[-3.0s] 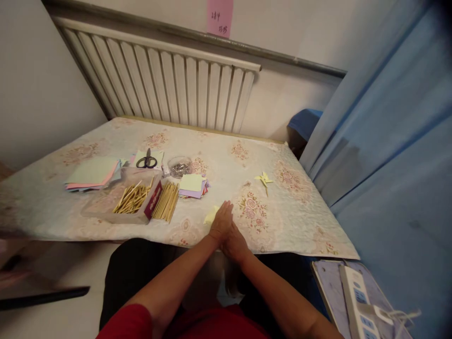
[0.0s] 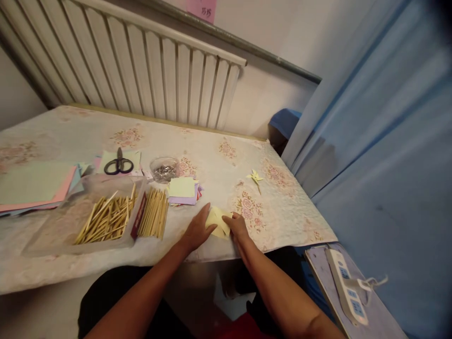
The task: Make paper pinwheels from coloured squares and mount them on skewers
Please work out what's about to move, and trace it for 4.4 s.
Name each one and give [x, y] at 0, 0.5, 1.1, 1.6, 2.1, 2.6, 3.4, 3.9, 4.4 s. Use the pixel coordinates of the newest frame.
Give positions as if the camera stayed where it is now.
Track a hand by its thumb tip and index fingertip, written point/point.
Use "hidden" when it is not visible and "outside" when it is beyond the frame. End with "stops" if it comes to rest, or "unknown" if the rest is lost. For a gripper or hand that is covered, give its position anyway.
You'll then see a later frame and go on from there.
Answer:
left hand: [214, 225]/[209, 205] [209, 223]/[216, 215] [209, 228]/[216, 227] [215, 224]/[215, 228] [217, 224]/[216, 226] [217, 225]/[217, 227] [216, 215]/[218, 215] [219, 222]/[219, 220] [217, 228]/[218, 226]

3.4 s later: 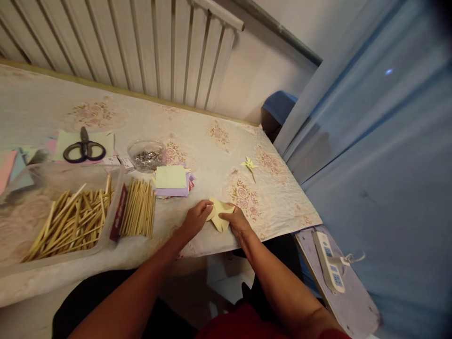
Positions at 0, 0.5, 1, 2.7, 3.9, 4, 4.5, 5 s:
left hand: [212, 207]/[213, 207] [215, 215]/[215, 212] [212, 221]/[214, 218] [211, 218]/[212, 204] [212, 215]/[212, 208] [212, 214]/[212, 208] stops

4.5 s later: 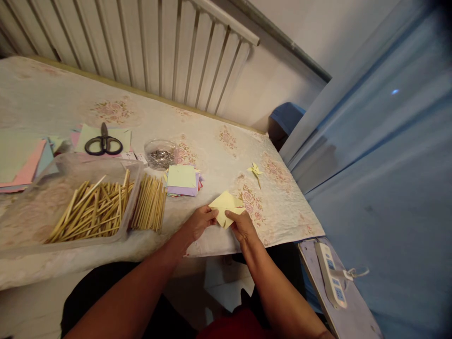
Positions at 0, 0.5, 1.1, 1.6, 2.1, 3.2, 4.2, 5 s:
yellow paper square: [225, 208] [226, 211] [229, 210] [229, 217] [230, 222] [227, 217] [230, 212] [225, 211]
left hand: [221, 211]/[219, 214] [220, 212]/[218, 211] [219, 210]/[218, 213] [213, 201]/[224, 214] [224, 221]/[228, 220] [223, 216]/[226, 214] [218, 216]/[225, 214] [220, 212]/[216, 213]
right hand: [227, 212]/[228, 205] [228, 216]/[227, 206] [232, 216]/[233, 212] [236, 213]/[237, 213] [236, 210]/[234, 200] [234, 219]/[232, 211] [231, 212]/[231, 207] [227, 213]/[228, 209]

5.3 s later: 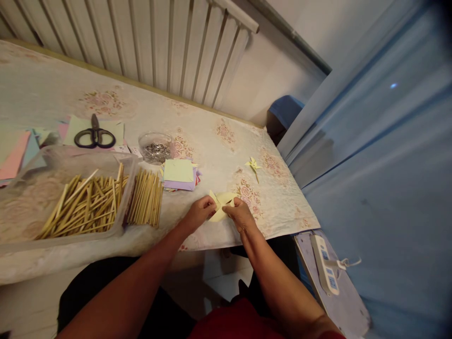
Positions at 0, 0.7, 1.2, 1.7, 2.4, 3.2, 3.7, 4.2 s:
yellow paper square: [222, 205] [221, 208] [219, 208] [219, 208] [221, 205] [214, 203] stops
left hand: [217, 206]/[214, 209] [216, 209]/[215, 211] [213, 209]/[213, 211] [213, 209]/[213, 211] [213, 197]/[217, 204] [217, 205]/[217, 198] [215, 204]/[216, 198] [214, 205]/[213, 200]
right hand: [224, 208]/[225, 205] [222, 210]/[222, 206] [220, 212]/[220, 206] [218, 210]/[220, 207] [222, 206]/[222, 201] [216, 205]/[216, 201] [216, 205]/[216, 201] [225, 205]/[227, 195]

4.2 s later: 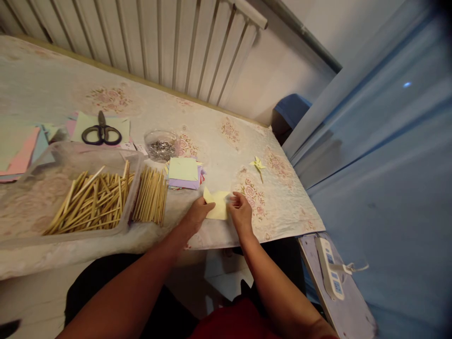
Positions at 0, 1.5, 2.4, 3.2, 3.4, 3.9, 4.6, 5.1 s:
left hand: [218, 204]/[218, 199] [221, 208]/[222, 205] [220, 208]/[221, 203] [219, 208]/[219, 205] [219, 208]/[219, 205] [219, 208]/[220, 205] [222, 209]/[224, 206] [221, 209]/[223, 208]
right hand: [229, 204]/[232, 194] [223, 213]/[221, 218] [223, 210]/[223, 215] [222, 210]/[223, 214] [222, 210]/[222, 214] [221, 210]/[222, 214] [238, 208]/[236, 206] [230, 208]/[235, 210]

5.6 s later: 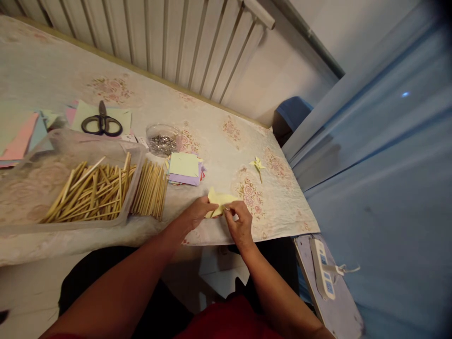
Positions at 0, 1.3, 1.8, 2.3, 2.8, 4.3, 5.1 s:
yellow paper square: [221, 203] [221, 211] [220, 210] [220, 209] [220, 210] [222, 215] [220, 203]
left hand: [221, 207]/[222, 206] [220, 217]/[224, 213] [221, 217]/[225, 213] [220, 216]/[223, 213] [219, 216]/[222, 213] [218, 221]/[225, 218] [223, 207]/[223, 204]
right hand: [227, 210]/[225, 210] [227, 216]/[225, 220] [228, 214]/[228, 218] [227, 212]/[228, 215] [226, 213]/[227, 216] [223, 219]/[218, 217] [221, 205]/[220, 205]

